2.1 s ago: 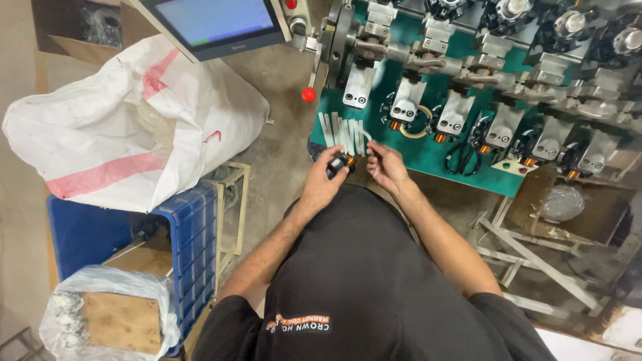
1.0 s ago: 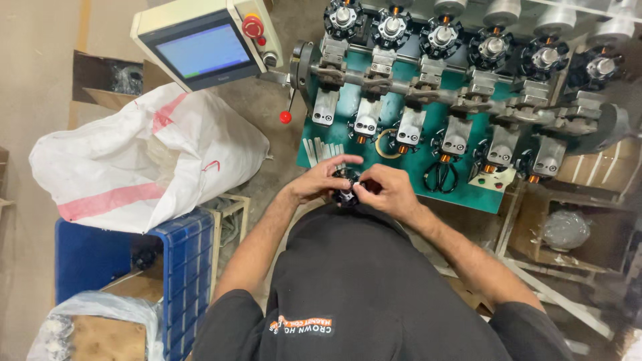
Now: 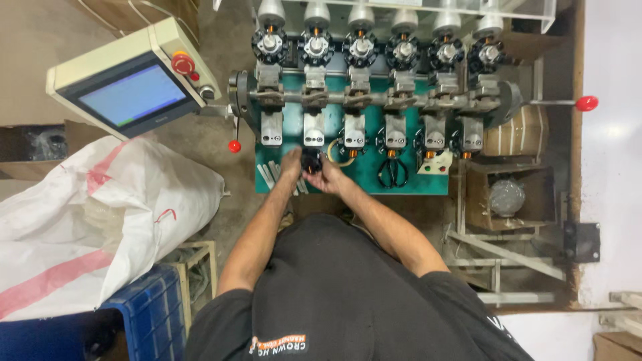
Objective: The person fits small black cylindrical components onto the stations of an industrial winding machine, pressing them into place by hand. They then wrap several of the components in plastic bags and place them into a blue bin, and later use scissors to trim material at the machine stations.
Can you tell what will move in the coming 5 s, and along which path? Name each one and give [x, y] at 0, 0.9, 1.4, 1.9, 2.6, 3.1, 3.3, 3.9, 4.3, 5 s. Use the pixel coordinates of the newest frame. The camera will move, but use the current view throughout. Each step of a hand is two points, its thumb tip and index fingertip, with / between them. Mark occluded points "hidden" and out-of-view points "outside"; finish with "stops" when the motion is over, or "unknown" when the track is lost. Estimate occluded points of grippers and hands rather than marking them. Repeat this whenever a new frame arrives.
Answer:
black stator with copper coil: [312, 160] [309, 177] [310, 166] [272, 201] [283, 177] [311, 177] [326, 188] [312, 212] [320, 163] hidden
white tape strip: hidden hidden hidden [305, 183] [313, 170] [330, 175] [331, 178] [316, 207] hidden hidden
left hand: [306, 144]/[309, 147] [310, 171]/[299, 157] [317, 161]/[313, 153] [277, 196]/[277, 193] [293, 173]/[285, 159] [318, 180]/[311, 162] [320, 186]/[328, 172] [317, 204]/[323, 196] [317, 149]/[315, 146] [337, 120]/[346, 119]
right hand: [319, 146]/[299, 166] [330, 168]/[326, 163] [325, 181]/[324, 176] [305, 190]/[304, 194] [332, 173]/[335, 178] [344, 182]/[349, 188] [343, 175]/[348, 174] [321, 205]/[323, 199] [324, 156]/[324, 151] [365, 128]/[347, 137]

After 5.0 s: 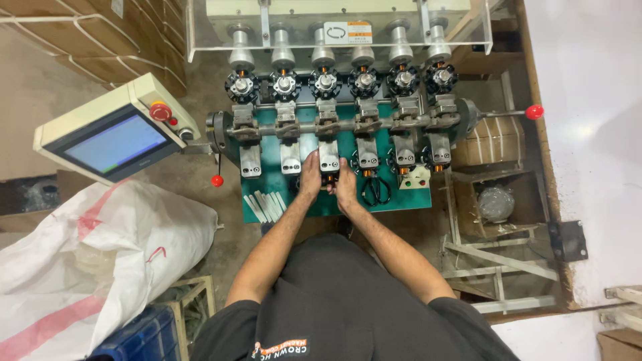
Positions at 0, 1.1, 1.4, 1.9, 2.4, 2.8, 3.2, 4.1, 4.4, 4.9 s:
black stator with copper coil: [299, 186] [299, 186] [299, 186] [299, 186] [299, 186] [299, 186] hidden hidden [321, 218] [500, 351]
black stator with copper coil: hidden hidden hidden [301, 184] [301, 184] [301, 184] [301, 184] [315, 209] [318, 215] [503, 351]
black stator with copper coil: [329, 172] [299, 199] [303, 191] [252, 214] [259, 224] [274, 218] [290, 204] [294, 184] [317, 205] [521, 353]
white tape strip: [280, 205] [280, 205] [280, 205] [280, 205] [275, 206] [295, 208] [304, 203] hidden hidden hidden
left hand: [316, 146]/[325, 144] [291, 183]/[298, 183] [309, 189]/[306, 183] [263, 215]/[264, 214] [281, 243]/[268, 219] [289, 214]/[292, 201] [301, 215]/[295, 184] [311, 181]/[299, 175] [323, 211]/[318, 215] [310, 162]/[319, 162]
right hand: [344, 151]/[328, 161] [322, 189]/[313, 183] [313, 205]/[312, 200] [293, 222]/[294, 229] [288, 206]/[291, 212] [311, 204]/[315, 207] [317, 214]/[316, 196] [303, 186]/[307, 188] [314, 199]/[317, 211] [517, 344]/[505, 346]

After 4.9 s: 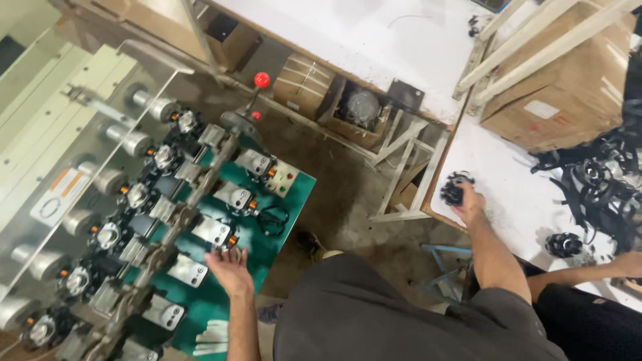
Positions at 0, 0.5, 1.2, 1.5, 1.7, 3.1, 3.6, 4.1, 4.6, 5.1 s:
black stator with copper coil: [220, 237] [221, 233] [234, 243] [243, 265] [207, 308] [196, 335] [201, 341] outside outside [234, 337]
white tape strip: hidden hidden [221, 317] [221, 317] [221, 317] hidden hidden [233, 306] [211, 324] [216, 320]
left hand: [206, 256]/[215, 242] [200, 233]/[202, 225] [231, 216]/[222, 216] [257, 249]/[242, 239] [232, 271]/[218, 273] [206, 304]/[212, 290] [229, 308]/[221, 306] [232, 351]/[232, 348] [234, 334]/[213, 336] [257, 323]/[228, 308]
right hand: [456, 178]/[454, 186] [409, 171]/[407, 174] [229, 214]/[237, 232] [238, 229]/[243, 242] [254, 253]/[256, 254] [220, 298]/[214, 298] [247, 312]/[244, 310] [250, 297]/[254, 298] [236, 286]/[241, 288] [212, 305]/[215, 299]

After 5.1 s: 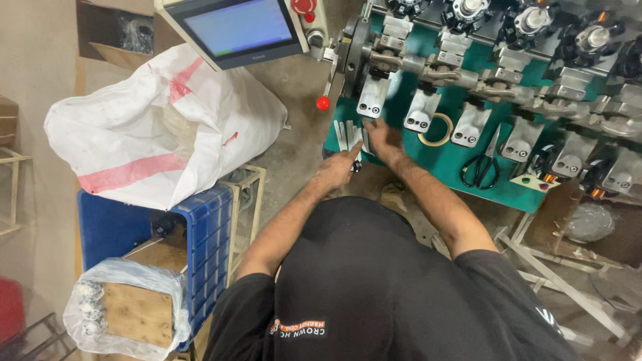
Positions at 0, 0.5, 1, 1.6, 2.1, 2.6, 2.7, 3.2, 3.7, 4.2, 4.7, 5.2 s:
black stator with copper coil: [354, 164] [355, 163] [355, 179] [396, 160] [420, 175] [382, 160] [389, 154] [395, 137] stops
black stator with copper coil: [555, 165] [555, 165] [555, 165] [555, 165] [555, 165] [555, 165] [555, 165] [555, 165] [495, 178] [427, 157] [403, 159] [414, 172]
white tape strip: [365, 140] [371, 153] [418, 192] [423, 158] [440, 171] hidden hidden hidden hidden hidden hidden hidden
left hand: [350, 170]/[361, 138] [353, 164]/[370, 141] [352, 187]/[362, 163] [399, 153]/[398, 133] [405, 166]/[413, 134] [381, 148]/[380, 145] [384, 137]/[379, 132] [511, 141]/[511, 141] [491, 146]/[481, 147] [418, 145]/[414, 139] [387, 136]/[389, 131] [395, 132]/[412, 146]
right hand: [362, 121]/[366, 121] [381, 157]/[388, 153] [426, 184]/[423, 188] [427, 154]/[427, 159] [426, 173]/[431, 151] [384, 150]/[384, 148] [392, 145]/[390, 140] [552, 165]/[513, 165] [498, 145]/[470, 152] [432, 162]/[429, 161] [418, 151]/[417, 146] [423, 152]/[420, 145]

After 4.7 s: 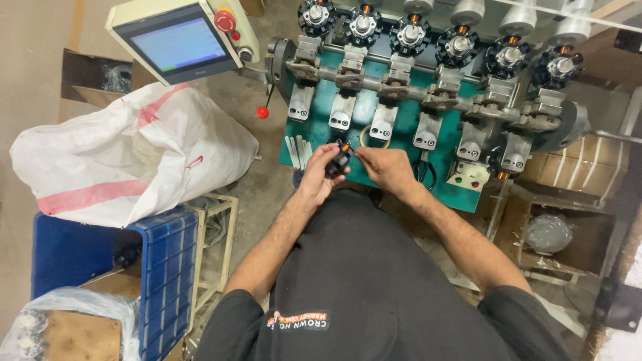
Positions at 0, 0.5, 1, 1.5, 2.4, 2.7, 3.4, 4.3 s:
black stator with copper coil: [338, 160] [344, 167] [334, 147] [276, 170] [332, 156] [334, 163] [341, 149] [339, 148]
black stator with copper coil: [507, 164] [507, 164] [507, 164] [507, 164] [507, 164] [507, 164] [507, 164] [468, 178]
white tape strip: hidden hidden hidden [317, 166] [348, 150] [344, 171] hidden hidden
left hand: [333, 148]/[336, 145] [336, 143]/[355, 156] [337, 147]/[336, 140] [286, 173]/[287, 170] [337, 164]/[343, 145] [342, 181]/[351, 149] [344, 147]/[339, 135] [462, 152]/[452, 165]
right hand: [357, 157]/[356, 153] [362, 159]/[360, 153] [348, 172]/[349, 172] [317, 174]/[316, 178] [356, 152]/[358, 149] [351, 180]/[354, 170] [362, 159]/[363, 157] [481, 164]/[460, 174]

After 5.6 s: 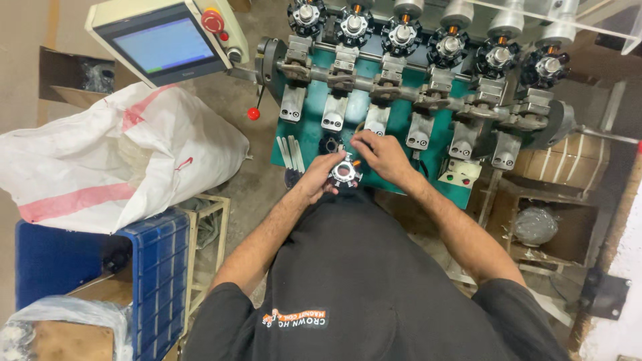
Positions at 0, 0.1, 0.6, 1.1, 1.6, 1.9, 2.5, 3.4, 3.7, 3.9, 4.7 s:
black stator with copper coil: [344, 172] [334, 159] [336, 160] [330, 145] [283, 145] [273, 172] [301, 156] [325, 177] [332, 146] [331, 145] hidden
white tape strip: [299, 155] [299, 155] hidden hidden hidden [304, 161] [328, 160] [330, 183] hidden hidden hidden
left hand: [339, 149]/[352, 159] [329, 142]/[344, 151] [331, 142]/[345, 153] [339, 150]/[336, 139] [291, 153]/[290, 149] [286, 179]/[282, 175] [318, 165]/[319, 151] [331, 185]/[332, 175] [338, 152]/[333, 138] [340, 145]/[336, 138] [361, 181]/[357, 183]
right hand: [357, 151]/[356, 146] [360, 158]/[359, 153] [360, 165]/[355, 157] [340, 173]/[337, 166] [309, 179]/[308, 184] [308, 169]/[306, 172] [341, 168]/[345, 171] [335, 186]/[340, 182] [340, 157]/[347, 153] [334, 144]/[338, 153] outside

